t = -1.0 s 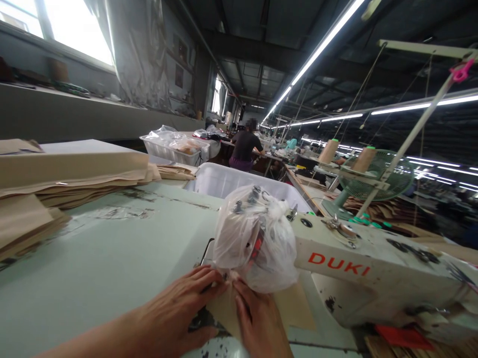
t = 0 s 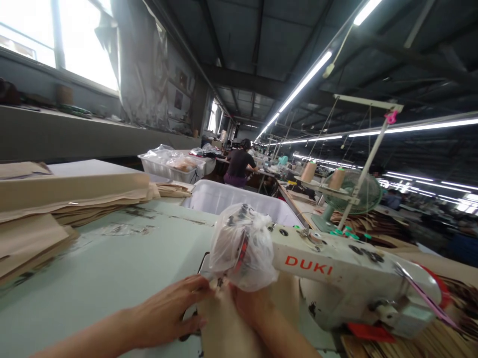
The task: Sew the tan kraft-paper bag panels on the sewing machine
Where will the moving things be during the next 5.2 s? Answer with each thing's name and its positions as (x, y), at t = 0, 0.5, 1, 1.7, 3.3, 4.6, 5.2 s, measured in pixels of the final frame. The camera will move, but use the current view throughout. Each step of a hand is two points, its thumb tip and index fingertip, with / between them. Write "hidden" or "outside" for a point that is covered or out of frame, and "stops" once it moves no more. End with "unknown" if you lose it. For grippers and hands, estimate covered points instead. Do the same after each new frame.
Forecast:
tan panel with zipper: (250, 323) (268, 330) (265, 322) (266, 334) outside outside outside
purple thread snips: (422, 292) (422, 292) (422, 292) (422, 292) hidden (208, 336) (195, 331)
left hand: (202, 319)/(219, 296) (201, 331)/(220, 294) (204, 334)/(220, 279) (207, 333)/(219, 284) (177, 319)/(179, 333) (177, 318)/(190, 316) (171, 320)/(191, 315)
right hand: (233, 276)/(229, 258) (225, 315)/(222, 286) (226, 313)/(224, 283) (225, 309)/(224, 282) unknown

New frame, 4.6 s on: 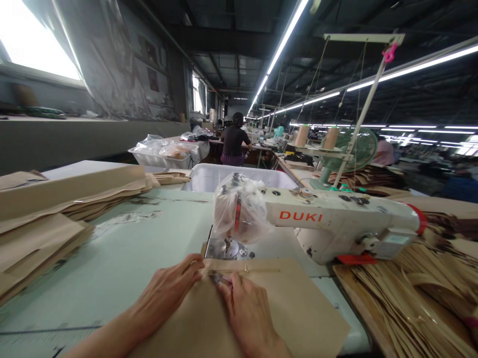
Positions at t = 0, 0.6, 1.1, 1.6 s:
tan panel with zipper: (258, 308) (260, 304) (247, 312) (231, 321)
purple thread snips: (222, 280) (212, 279) (411, 214) (403, 224)
right hand: (224, 283)/(225, 285) (216, 286)/(218, 286) (407, 223)/(397, 227) (265, 291)/(266, 282)

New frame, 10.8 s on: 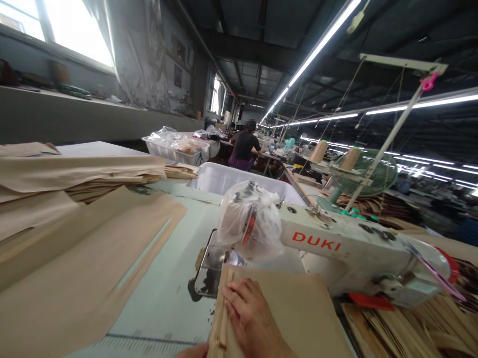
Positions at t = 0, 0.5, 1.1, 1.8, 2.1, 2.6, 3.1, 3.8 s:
tan panel with zipper: (288, 313) (283, 309) (282, 299) (298, 326) (298, 332) (295, 339) (293, 338) (302, 327)
tan panel with slot: (82, 273) (82, 273) (96, 257) (171, 329) (167, 332) (157, 349) outside (167, 335)
right hand: (229, 303)/(219, 291) (230, 297)/(223, 281) (228, 297)/(222, 284) (226, 324)/(214, 290) (232, 323)/(217, 291) (224, 326)/(216, 291) (227, 322)/(219, 287) (257, 283)/(243, 273)

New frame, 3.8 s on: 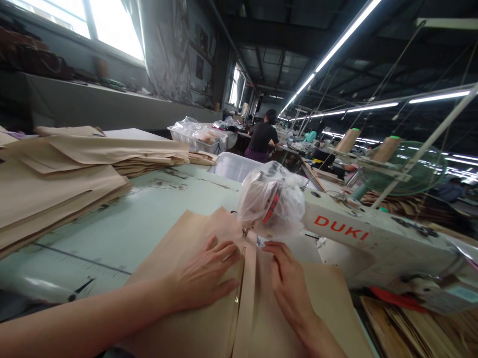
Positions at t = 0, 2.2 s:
tan panel with zipper: (317, 303) (314, 326)
tan panel with slot: (194, 288) (188, 307)
left hand: (237, 283)/(247, 259) outside/(228, 352)
right hand: (273, 260)/(259, 250) outside

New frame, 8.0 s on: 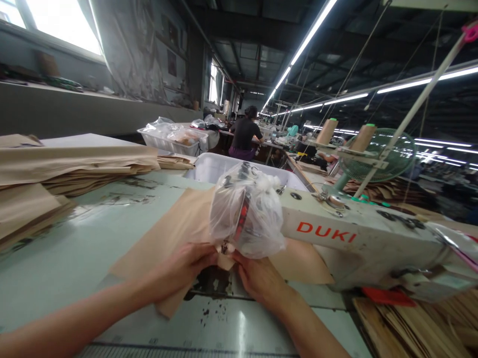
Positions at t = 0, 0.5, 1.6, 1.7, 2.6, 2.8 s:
tan panel with slot: (172, 244) (177, 236) stops
left hand: (220, 256)/(215, 269) (220, 249)/(225, 255) unknown
right hand: (245, 264)/(228, 254) (232, 275)/(222, 270) stops

